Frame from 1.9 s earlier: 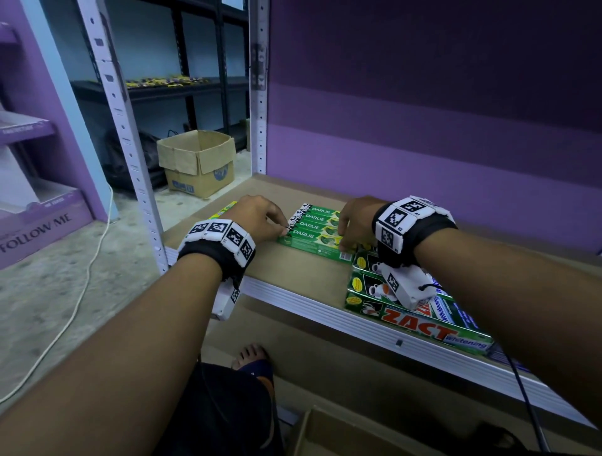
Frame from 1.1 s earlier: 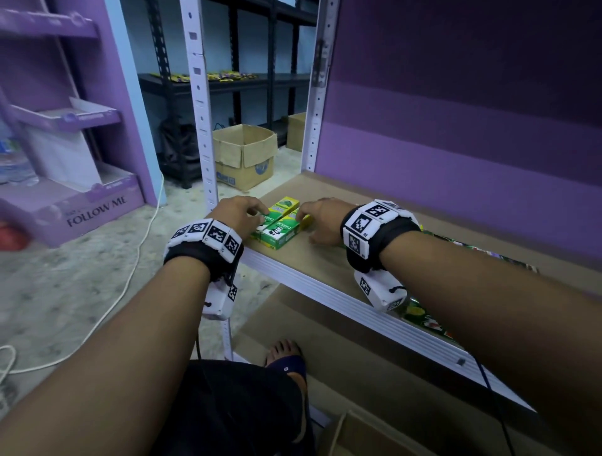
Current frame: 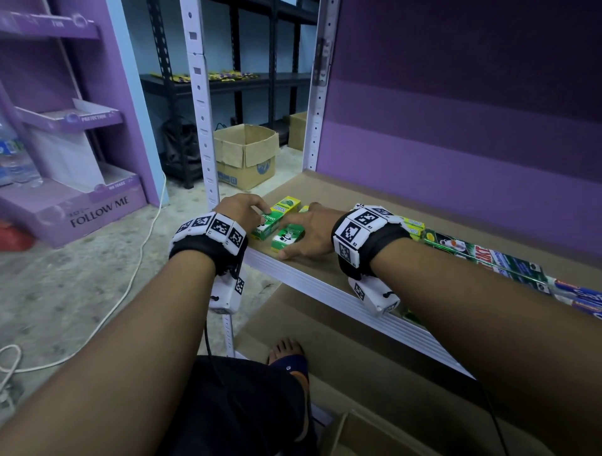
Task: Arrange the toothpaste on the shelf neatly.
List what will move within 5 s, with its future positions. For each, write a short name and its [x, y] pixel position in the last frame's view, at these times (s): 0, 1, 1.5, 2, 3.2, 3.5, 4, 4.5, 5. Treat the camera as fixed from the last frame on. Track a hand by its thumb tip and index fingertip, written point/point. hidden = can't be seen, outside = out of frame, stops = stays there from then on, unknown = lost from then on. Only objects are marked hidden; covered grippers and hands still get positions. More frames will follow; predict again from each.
green Darlie toothpaste box: [277, 215] [304, 194] [305, 190] [302, 196] [326, 208] [342, 216] [352, 257] [354, 277] [357, 280]
green Darlie toothpaste box: [291, 233] [353, 230] [387, 236] [371, 230] [385, 256] [389, 261] stops
left hand: [262, 215]/[268, 211] [296, 206]/[293, 196] [297, 202]/[292, 190] [296, 207]/[291, 196] [309, 187]/[299, 197] [312, 174]/[313, 210] [331, 232]/[319, 234] [330, 258]/[321, 253] [333, 265]/[320, 255]
right hand: [276, 254]/[278, 226] [360, 228]/[350, 196] [366, 205]/[367, 170] [360, 248]/[365, 223] [359, 247]/[371, 208] [356, 252]/[371, 211] [367, 281]/[372, 253] [370, 302]/[375, 274] [394, 227]/[395, 217]

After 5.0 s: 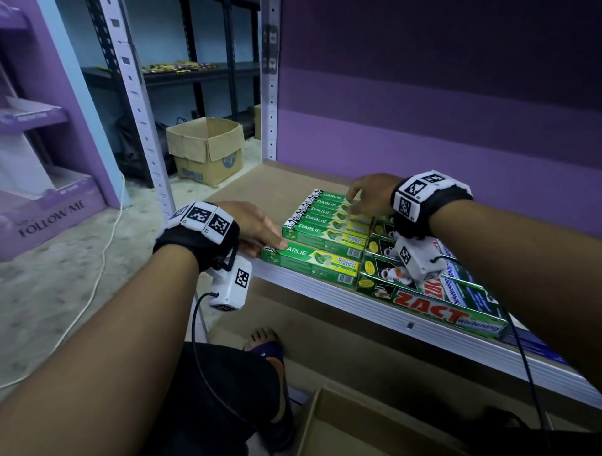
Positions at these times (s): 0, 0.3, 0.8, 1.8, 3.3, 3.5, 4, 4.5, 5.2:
green Darlie toothpaste box: [312, 261] [313, 262] [313, 263] [313, 262] [313, 262] [313, 261] [325, 271] stops
left hand: [287, 249]/[278, 241] [287, 247]/[279, 235] [287, 247]/[277, 231] [290, 246]/[279, 232] [302, 252]/[308, 235] [301, 247]/[309, 232] [343, 255]/[340, 233] [371, 295]/[376, 249] [389, 294]/[391, 251]
right hand: [346, 208]/[349, 199] [347, 204]/[357, 193] [343, 213]/[356, 203] [338, 220]/[355, 212] [366, 218]/[351, 213] [369, 209]/[354, 210] [393, 266]/[393, 234] [416, 306]/[412, 247] [449, 318]/[434, 252]

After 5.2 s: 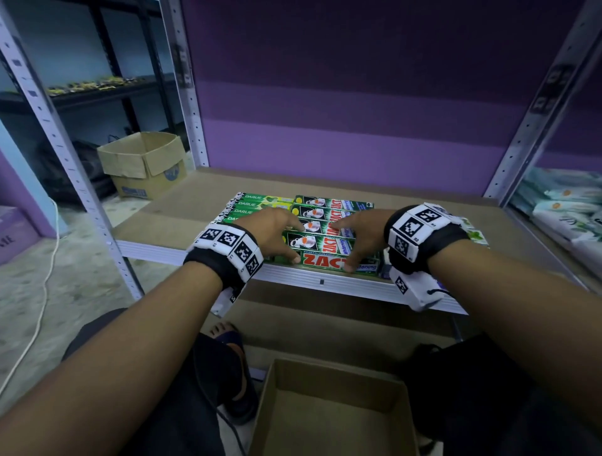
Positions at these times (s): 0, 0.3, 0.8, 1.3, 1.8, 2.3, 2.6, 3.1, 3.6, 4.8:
left hand: [299, 259]/[301, 226] [304, 257]/[312, 237] [337, 247]/[333, 239] [353, 253]/[347, 245] [346, 234]/[335, 236] [347, 210]/[339, 224] [360, 187]/[333, 209] [365, 131]/[348, 159] outside/[392, 7] outside
right hand: [343, 268]/[334, 222] [360, 267]/[346, 225] [391, 261]/[386, 226] [412, 268]/[401, 238] [380, 244]/[371, 238] [373, 216]/[361, 219] [380, 208]/[374, 217] [411, 131]/[404, 152] outside/[432, 19] outside

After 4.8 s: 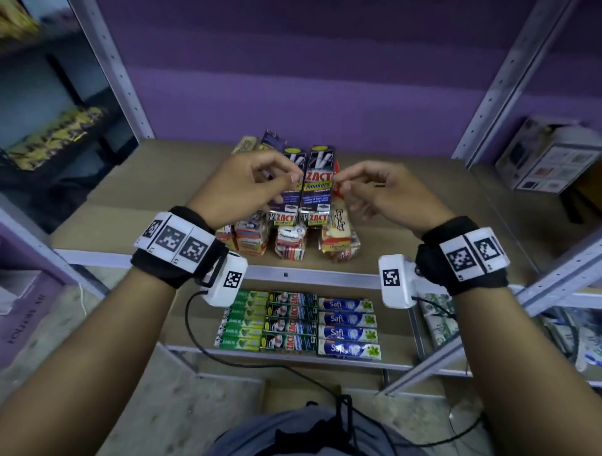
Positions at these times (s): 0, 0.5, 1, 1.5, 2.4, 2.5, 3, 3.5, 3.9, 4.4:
dark Zact Smokers toothpaste box: [318, 183] [318, 185] [321, 184] [326, 184] [329, 184] [330, 182] [378, 175] [412, 217] [408, 226] [407, 217]
dark Zact Smokers toothpaste box: [270, 150] [261, 180] [262, 176] [264, 175] [265, 170] [267, 162] [293, 159] [323, 177] [332, 183] [334, 184]
left hand: [298, 175]/[301, 174] [275, 156]/[279, 155] [277, 182]/[268, 146] [279, 177]/[263, 159] [274, 161]/[270, 135] [276, 150]/[272, 127] [302, 142]/[300, 123] [333, 162]/[333, 148] [342, 170]/[344, 154] [346, 170]/[344, 154]
right hand: [345, 186]/[337, 183] [311, 180]/[311, 162] [302, 179]/[305, 166] [309, 178]/[312, 164] [314, 177]/[315, 159] [318, 175]/[319, 157] [377, 187]/[365, 160] [415, 227]/[401, 211] [409, 237]/[395, 213] [416, 219]/[398, 214]

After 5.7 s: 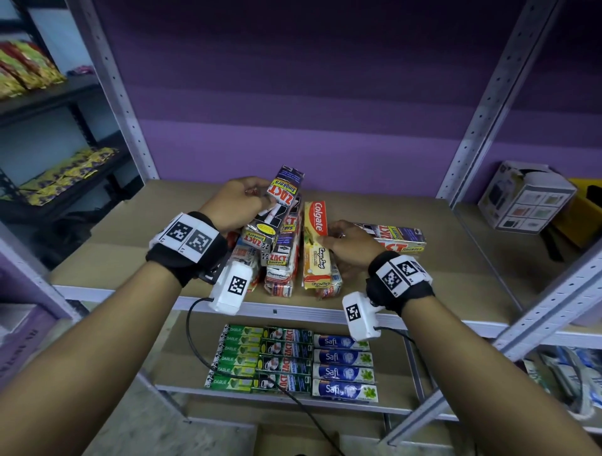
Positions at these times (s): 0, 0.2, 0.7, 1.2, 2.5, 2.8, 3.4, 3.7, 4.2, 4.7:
dark Zact Smokers toothpaste box: [273, 208] [271, 208] [312, 210] [383, 231] [398, 254] [391, 249] [375, 241] [380, 234] stops
dark Zact Smokers toothpaste box: [285, 236] [285, 236] [285, 236] [285, 236] [285, 236] [285, 236] [285, 236] [285, 236] [266, 229] [269, 221]
red and cream Colgate toothpaste box: [245, 212] [245, 212] [245, 212] [245, 212] [245, 212] [245, 212] [245, 212] [245, 212] [217, 220] [222, 221]
left hand: [275, 198]/[275, 185] [275, 196]/[276, 184] [304, 202]/[305, 194] [353, 218]/[355, 211] [356, 240]/[357, 243] [346, 225]/[348, 230] [304, 209]/[306, 212] [263, 204]/[268, 204] [234, 215]/[234, 208] [244, 213]/[245, 207]
right hand: [317, 234]/[322, 230] [311, 235]/[318, 231] [347, 220]/[343, 168] [380, 241]/[376, 214] [402, 259]/[381, 246] [396, 254]/[380, 244] [384, 240]/[374, 235] [348, 219]/[334, 210] [272, 216]/[273, 195] [275, 217]/[275, 205]

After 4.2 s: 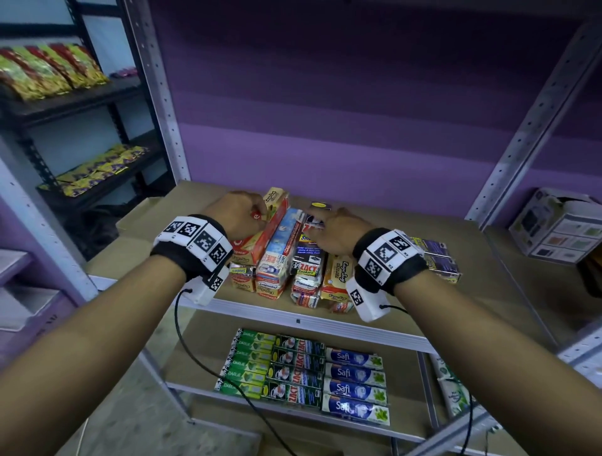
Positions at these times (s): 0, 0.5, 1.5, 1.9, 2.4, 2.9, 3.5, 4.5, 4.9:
dark Zact Smokers toothpaste box: [311, 240] [319, 234] [416, 258] [419, 283] [416, 278] [411, 268] hidden hidden hidden
red and cream Colgate toothpaste box: [261, 227] [266, 229] [295, 212] [295, 212] [295, 212] [295, 212] [263, 224] [207, 237] [197, 248]
left hand: [267, 222]/[266, 214] [276, 221]/[278, 214] [365, 228]/[362, 227] [365, 242]/[361, 240] [366, 244]/[362, 245] [337, 225]/[335, 224] [269, 221]/[257, 213] [213, 242]/[207, 222] [214, 252]/[206, 234]
right hand: [304, 226]/[305, 205] [307, 227]/[308, 215] [414, 272]/[399, 241] [426, 292]/[399, 266] [429, 284]/[405, 264] [412, 260]/[396, 245] [329, 220]/[319, 216] [269, 242]/[249, 237] [251, 266]/[227, 257]

